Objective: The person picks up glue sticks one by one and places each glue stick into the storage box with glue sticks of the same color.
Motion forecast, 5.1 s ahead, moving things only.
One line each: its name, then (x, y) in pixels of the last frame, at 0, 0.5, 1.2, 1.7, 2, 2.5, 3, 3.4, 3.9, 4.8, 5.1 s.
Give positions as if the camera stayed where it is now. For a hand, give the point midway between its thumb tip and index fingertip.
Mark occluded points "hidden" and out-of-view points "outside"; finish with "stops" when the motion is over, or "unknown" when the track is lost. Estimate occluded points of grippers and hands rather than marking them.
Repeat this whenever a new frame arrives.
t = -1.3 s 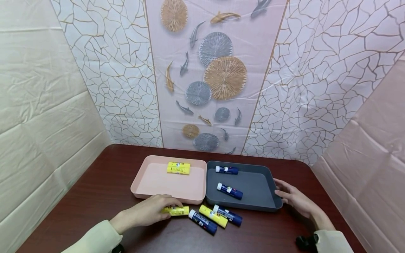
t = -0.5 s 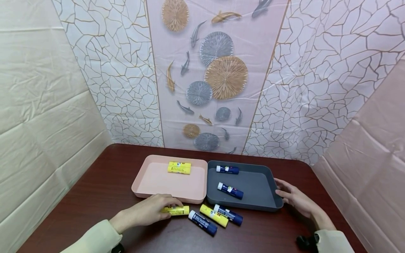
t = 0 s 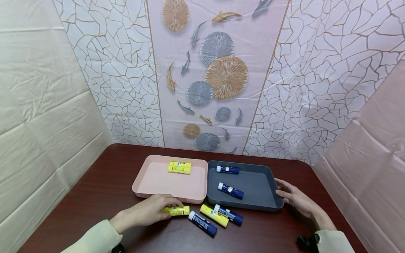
yellow glue stick: (177, 211) (177, 209) (178, 197) (179, 182) (180, 177) (182, 169) (183, 167) (182, 169) (182, 173) stops
left hand: (182, 209) (182, 208) (183, 195) (183, 181) (184, 177) (186, 169) (186, 167) (185, 168) (185, 173) stops

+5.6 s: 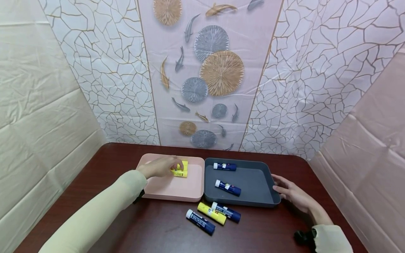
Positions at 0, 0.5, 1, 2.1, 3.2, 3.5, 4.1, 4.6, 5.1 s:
left hand: (181, 171) (186, 170) (192, 173) (204, 205) (207, 222) stops

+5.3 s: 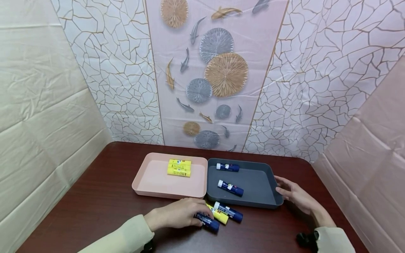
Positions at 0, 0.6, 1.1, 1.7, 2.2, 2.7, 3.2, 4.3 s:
blue glue stick with white end: (206, 221) (207, 215) (211, 207) (221, 188) (227, 176) (231, 167) (233, 166) (230, 169)
left hand: (212, 220) (214, 215) (217, 207) (226, 188) (231, 177) (235, 167) (237, 164) (236, 168)

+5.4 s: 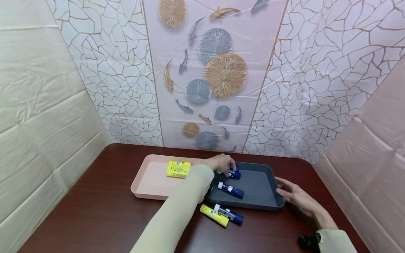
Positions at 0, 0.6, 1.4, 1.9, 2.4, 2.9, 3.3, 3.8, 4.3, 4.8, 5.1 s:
yellow glue stick: (215, 216) (215, 216) (215, 216) (215, 216) (215, 216) (215, 216) (215, 216) (216, 217) (215, 221) (214, 224) (214, 225)
left hand: (236, 172) (235, 169) (231, 169) (223, 176) (225, 188) (225, 200) (221, 208) (222, 215) (220, 219) (219, 223) (219, 223)

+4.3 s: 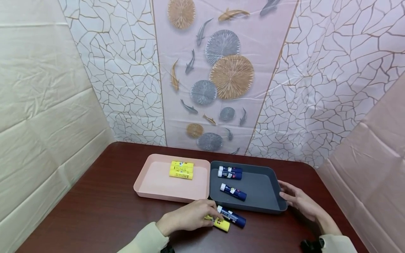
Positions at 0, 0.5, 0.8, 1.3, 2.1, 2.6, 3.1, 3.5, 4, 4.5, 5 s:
yellow glue stick: (217, 223) (217, 225) (216, 226) (218, 226) (221, 207) (225, 191) (230, 181) (233, 175) (237, 173) stops
left hand: (222, 221) (221, 225) (222, 225) (222, 225) (226, 206) (231, 191) (234, 181) (237, 174) (242, 172) stops

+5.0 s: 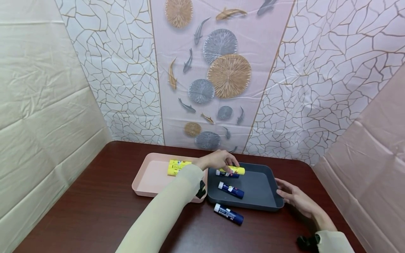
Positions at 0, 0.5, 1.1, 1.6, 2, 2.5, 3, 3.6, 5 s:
yellow glue stick: (234, 170) (228, 167) (211, 164) (196, 165) (190, 170) (187, 176) (185, 178) (181, 179) (175, 193)
left hand: (239, 169) (233, 166) (216, 163) (201, 164) (195, 170) (189, 175) (186, 177) (185, 177) (236, 202)

